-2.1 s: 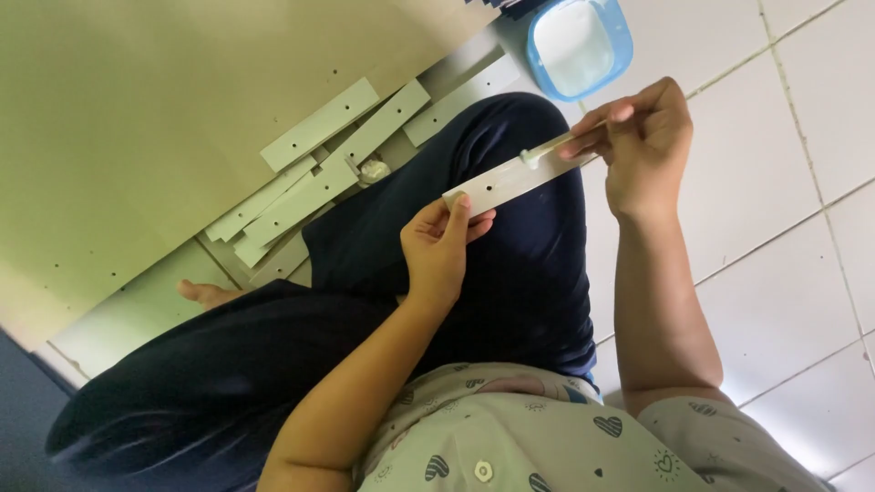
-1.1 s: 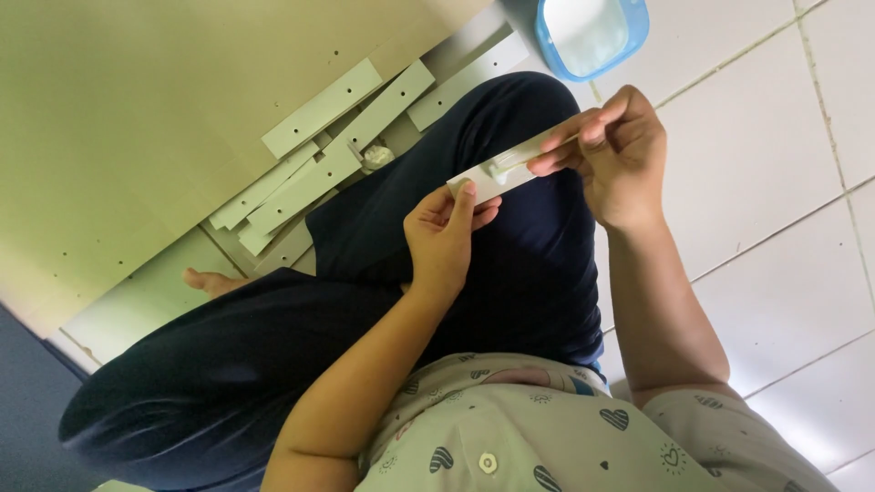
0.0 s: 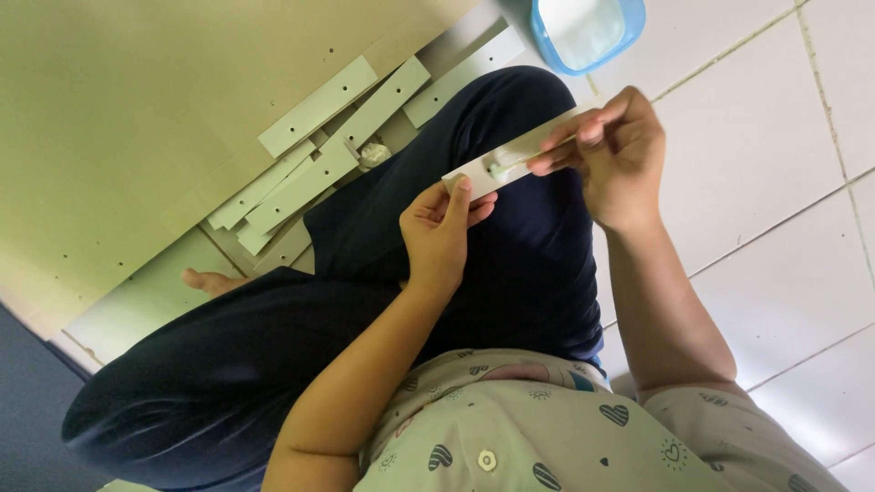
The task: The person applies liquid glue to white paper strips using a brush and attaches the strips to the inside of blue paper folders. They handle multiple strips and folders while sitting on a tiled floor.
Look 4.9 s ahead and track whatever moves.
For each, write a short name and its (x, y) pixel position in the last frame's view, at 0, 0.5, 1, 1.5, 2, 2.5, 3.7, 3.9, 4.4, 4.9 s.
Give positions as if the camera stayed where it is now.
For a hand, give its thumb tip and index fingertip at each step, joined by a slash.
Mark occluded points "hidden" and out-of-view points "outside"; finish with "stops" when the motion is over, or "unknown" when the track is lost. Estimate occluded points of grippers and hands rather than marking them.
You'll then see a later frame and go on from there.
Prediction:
thin glue brush: (551, 152) (562, 130) (570, 114) (600, 112) (608, 110) (616, 117) (590, 110) (627, 97) (583, 124) (588, 129)
right hand: (584, 112)/(595, 130) (608, 96)/(617, 110) (615, 88)/(621, 97) (651, 72)/(653, 91) (653, 78)/(661, 90) (678, 83)/(676, 86) (637, 71)/(646, 89) (672, 67)/(680, 82) (628, 81)/(634, 105) (629, 89)/(639, 109)

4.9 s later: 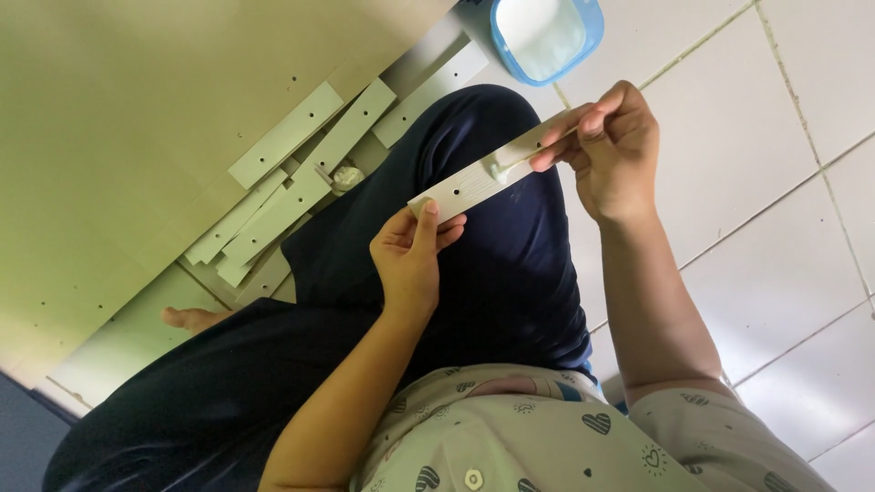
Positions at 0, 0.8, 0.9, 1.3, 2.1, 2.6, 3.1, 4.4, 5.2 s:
white paper strip with two holes: (491, 172) (490, 173) (490, 171) (488, 173) (489, 140) (533, 34) (522, 45) outside (34, 301)
thin glue brush: (550, 145) (547, 145) (568, 128) (514, 154) (618, 52) (568, 63) (571, 54) hidden hidden
left hand: (432, 202)/(443, 195) (432, 203)/(445, 195) (433, 202)/(446, 194) (434, 203)/(446, 195) (431, 176)/(440, 170) (462, 62)/(473, 78) (450, 73)/(459, 79) outside (15, 396)/(12, 386)
right hand: (586, 104)/(597, 123) (582, 105)/(592, 125) (610, 90)/(617, 106) (542, 115)/(554, 127) (690, 61)/(692, 85) (579, 61)/(585, 63) (609, 37)/(636, 8) (28, 374)/outside (77, 297)/(49, 280)

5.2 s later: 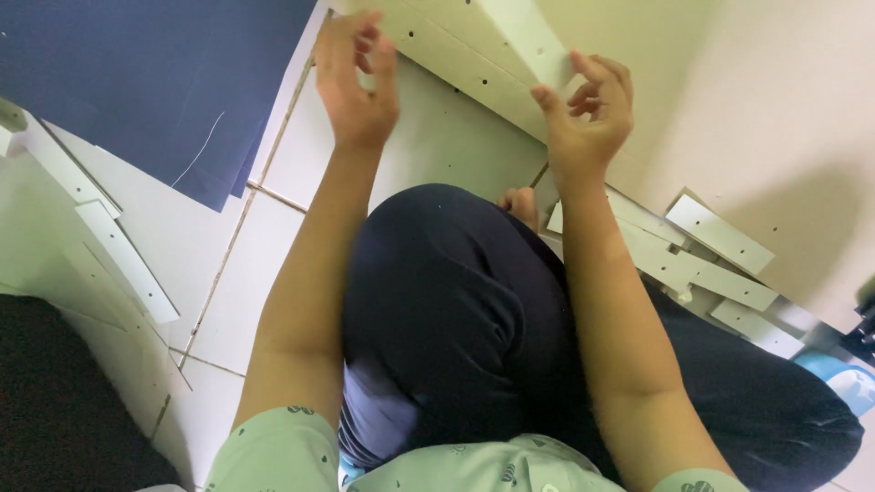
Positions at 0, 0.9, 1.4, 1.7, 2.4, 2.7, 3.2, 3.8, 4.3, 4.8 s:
white paper strip with two holes: (521, 27) (466, 39) (473, 34) (471, 38) (475, 38) (471, 45) (445, 57) stops
left hand: (382, 41)/(384, 22) (403, 75)/(380, 26) (423, 80)/(369, 19) (428, 82)/(412, 32) (378, 50)/(342, 38) (393, 60)/(364, 29) (388, 37)/(360, 14) (407, 34)/(356, 11) (401, 32)/(358, 14) (400, 33)/(353, 21)
right hand: (536, 82)/(573, 58) (511, 95)/(541, 74) (515, 93)/(544, 73) (513, 95)/(542, 76) (518, 94)/(543, 76) (515, 96)/(542, 78) (493, 103)/(515, 82) (492, 102)/(514, 84) (496, 98)/(515, 85) (497, 96)/(514, 85)

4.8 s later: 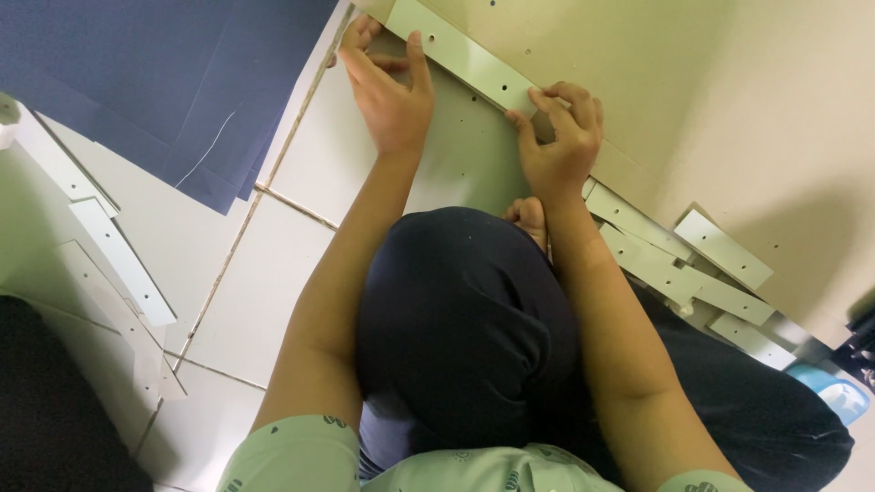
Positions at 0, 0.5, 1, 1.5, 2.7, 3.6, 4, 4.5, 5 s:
left hand: (416, 38)/(369, 23) (405, 37)/(375, 26) (421, 20)/(415, 48) (423, 21)/(418, 46) (421, 22)/(417, 45) (419, 21)/(418, 44) (425, 22)/(418, 48) (424, 20)/(417, 49) (414, 36)/(410, 55)
right hand: (512, 106)/(530, 96) (511, 106)/(530, 96) (509, 104)/(529, 94) (510, 104)/(530, 94) (507, 105)/(527, 96) (506, 104)/(524, 96) (506, 104)/(526, 96) (506, 105)/(526, 95) (465, 88)/(450, 62)

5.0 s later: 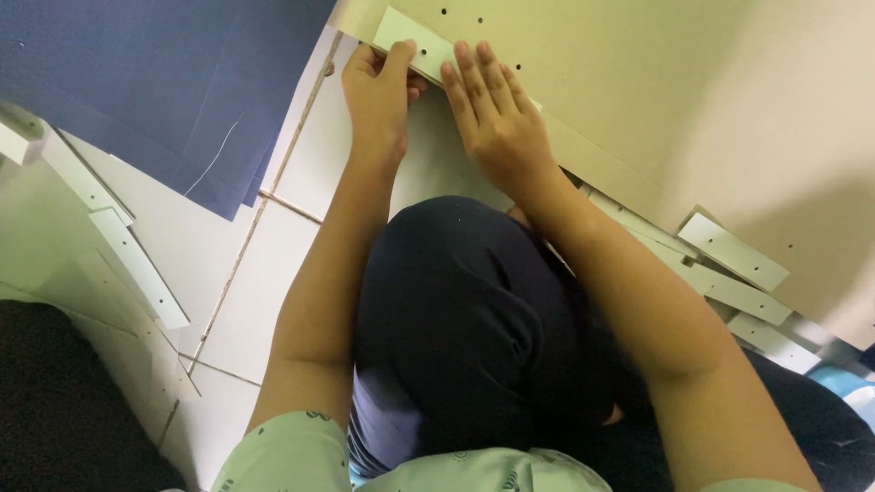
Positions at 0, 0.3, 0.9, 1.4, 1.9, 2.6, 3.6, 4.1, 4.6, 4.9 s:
white paper strip with two holes: (451, 63) (455, 69) (454, 75) (455, 78) (453, 78) (454, 75) (454, 76) (464, 90) stops
left hand: (408, 42)/(405, 61) (410, 38)/(413, 36) (418, 42)/(423, 43) (401, 40)/(413, 67) (399, 42)/(406, 65) (406, 42)/(417, 60) (403, 39)/(400, 78) (448, 104)/(445, 96) outside (852, 350)/(865, 338)
right hand: (462, 91)/(444, 66) (444, 76)/(429, 47) (493, 124)/(485, 88) (524, 152)/(512, 107) (513, 145)/(506, 101) (507, 141)/(492, 98) (528, 147)/(503, 99) (574, 170)/(573, 122) outside outside

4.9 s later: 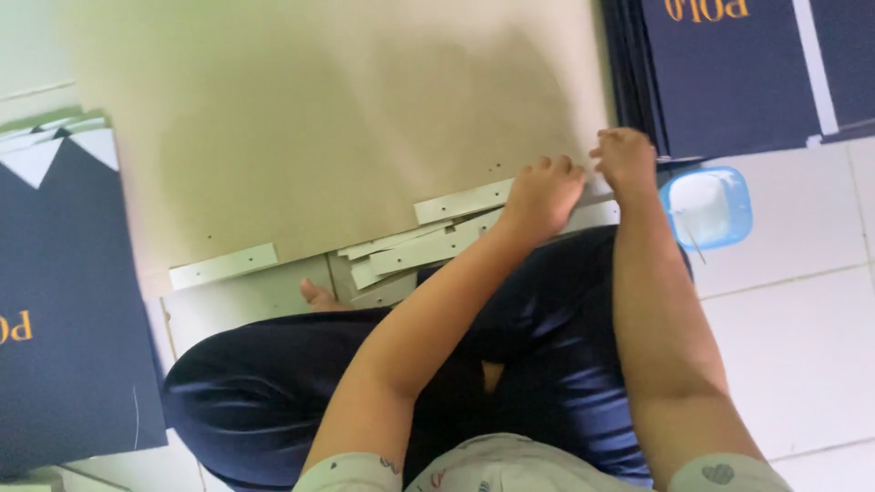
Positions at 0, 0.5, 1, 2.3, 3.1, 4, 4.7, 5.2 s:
large navy paper folder sheet with beige inside: (355, 102) (357, 102) (371, 126) (306, 149) (299, 143) (309, 157) (308, 170) (311, 170)
left hand: (576, 193)/(574, 179) (538, 203)/(534, 178) (531, 194)/(539, 190) (419, 214)/(408, 214) (413, 186)/(405, 182) (424, 174)/(417, 167) (432, 177)/(427, 176) (442, 182)/(435, 180)
right hand: (602, 138)/(594, 129) (553, 172)/(590, 154) (583, 165)/(625, 154) (459, 205)/(469, 177) (484, 167)/(488, 134) (498, 158)/(502, 126) (506, 180)/(516, 171) (515, 173)/(520, 167)

